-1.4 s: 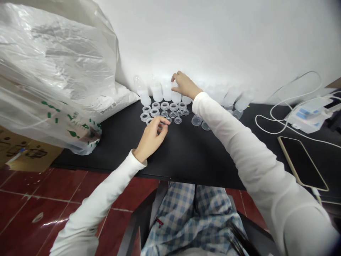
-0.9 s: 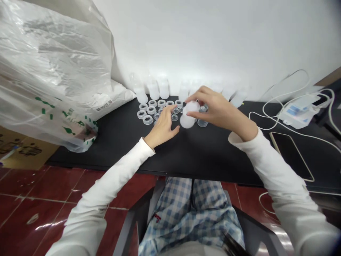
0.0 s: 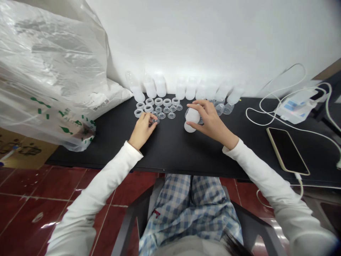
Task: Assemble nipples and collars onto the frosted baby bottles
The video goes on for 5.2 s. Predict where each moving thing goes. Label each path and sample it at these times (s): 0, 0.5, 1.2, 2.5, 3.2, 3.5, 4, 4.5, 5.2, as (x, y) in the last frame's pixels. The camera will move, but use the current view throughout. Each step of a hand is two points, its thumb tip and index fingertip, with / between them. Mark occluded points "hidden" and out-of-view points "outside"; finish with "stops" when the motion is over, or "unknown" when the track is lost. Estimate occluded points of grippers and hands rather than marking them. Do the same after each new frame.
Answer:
clear silicone nipple: (153, 121) (184, 129) (197, 133) (210, 119) (207, 121) (206, 121) (202, 121) (200, 112) (199, 111)
translucent screw collar: (145, 118) (145, 118) hidden (203, 121) (204, 121) (203, 121) (200, 120) (199, 110) (199, 107)
left hand: (156, 123)/(157, 120) (182, 129)/(180, 121) (157, 123)/(155, 120) (199, 129)/(200, 116) (202, 127)/(202, 117) (202, 126)/(202, 117) (195, 123)/(195, 115) (195, 116)/(193, 105) (196, 117)/(192, 104)
right hand: (189, 121)/(186, 107) (192, 132)/(184, 130) (199, 132)/(197, 131) (206, 123)/(215, 111) (205, 124)/(207, 117) (206, 122)/(207, 119) (199, 128)/(203, 115) (200, 117)/(204, 109) (201, 114)/(202, 107)

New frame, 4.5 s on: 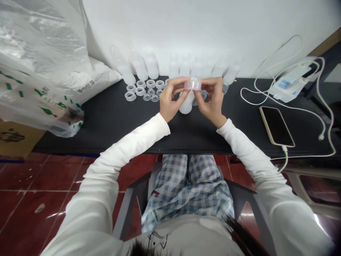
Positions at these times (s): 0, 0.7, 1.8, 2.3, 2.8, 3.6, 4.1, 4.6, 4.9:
translucent screw collar: (193, 85) (192, 81) (190, 85) (187, 80) (190, 81) (188, 81) (188, 80) (188, 82) (192, 84)
left hand: (189, 91)/(187, 81) (190, 93)/(185, 79) (188, 89)/(185, 82) (185, 87)/(180, 79) (190, 90)/(182, 80) (188, 89)/(179, 80) (186, 87)/(180, 77) (187, 86)/(181, 81) (188, 90)/(186, 83)
right hand: (194, 92)/(198, 83) (195, 88)/(196, 81) (191, 88)/(192, 87) (191, 87)/(192, 81) (193, 83)/(195, 81) (192, 89)/(191, 79) (191, 86)/(191, 78) (187, 87)/(192, 80) (192, 85)/(194, 86)

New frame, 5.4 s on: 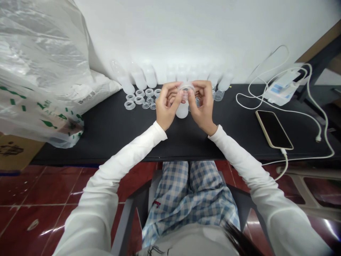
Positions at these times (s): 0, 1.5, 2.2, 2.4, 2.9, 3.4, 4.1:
translucent screw collar: (186, 87) (187, 90) (183, 88) (184, 89) (185, 90) (185, 93) (184, 99)
left hand: (183, 94)/(180, 86) (187, 98)/(180, 88) (183, 95)/(177, 86) (185, 96)/(177, 87) (185, 96)/(177, 88) (183, 97)/(179, 90) (180, 102)/(177, 93)
right hand: (189, 93)/(189, 86) (192, 94)/(189, 87) (183, 96)/(185, 85) (184, 96)/(187, 88) (187, 95)/(186, 89) (187, 96)/(184, 94) (183, 107)/(185, 94)

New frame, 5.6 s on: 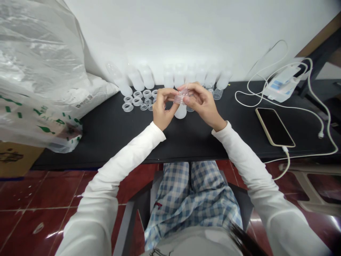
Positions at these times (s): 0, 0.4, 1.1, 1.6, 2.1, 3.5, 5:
frosted baby bottle: (181, 109) (180, 105) (180, 104) (181, 107) (181, 107) (182, 106) (178, 102)
clear silicone nipple: (184, 93) (195, 81) (190, 92) (191, 96) (195, 96) (195, 95) (192, 95)
translucent screw collar: (182, 97) (194, 84) (187, 94) (188, 100) (190, 99) (191, 98) (187, 97)
left hand: (181, 102)/(174, 91) (188, 107)/(175, 86) (189, 111)/(183, 97) (188, 114)/(185, 101) (186, 109)/(183, 96) (189, 108)/(183, 96) (185, 105)/(177, 93)
right hand: (183, 99)/(178, 92) (191, 87)/(191, 75) (190, 101)/(188, 89) (191, 105)/(187, 91) (182, 95)/(187, 96) (181, 91)/(186, 92) (179, 101)/(182, 91)

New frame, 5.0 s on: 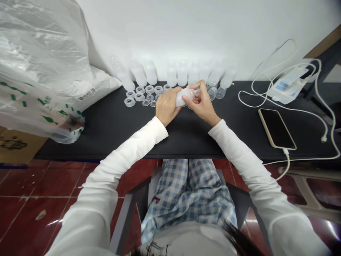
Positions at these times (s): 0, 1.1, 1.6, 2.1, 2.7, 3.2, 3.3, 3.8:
frosted baby bottle: (180, 99) (177, 97) (175, 103) (177, 104) (178, 105) (175, 103) (175, 103) (180, 107)
clear silicone nipple: (195, 92) (194, 91) (189, 101) hidden hidden (188, 101) (189, 101) hidden
translucent screw collar: (189, 95) (188, 93) (183, 101) (186, 102) (186, 104) (182, 101) (183, 101) (188, 106)
clear dome cap: hidden (199, 90) (195, 100) (191, 102) (189, 103) (189, 100) (190, 100) (192, 106)
left hand: (187, 102)/(179, 90) (177, 102)/(176, 90) (175, 106)/(176, 96) (180, 103)/(180, 96) (179, 105)/(180, 97) (178, 105)/(176, 95) (178, 105)/(176, 97) (179, 105)/(181, 98)
right hand: (181, 97)/(185, 88) (190, 98)/(190, 86) (185, 106)/(185, 96) (188, 92)/(188, 100) (187, 95)/(187, 100) (181, 106)/(180, 95) (181, 107)/(181, 95) (191, 92)/(186, 105)

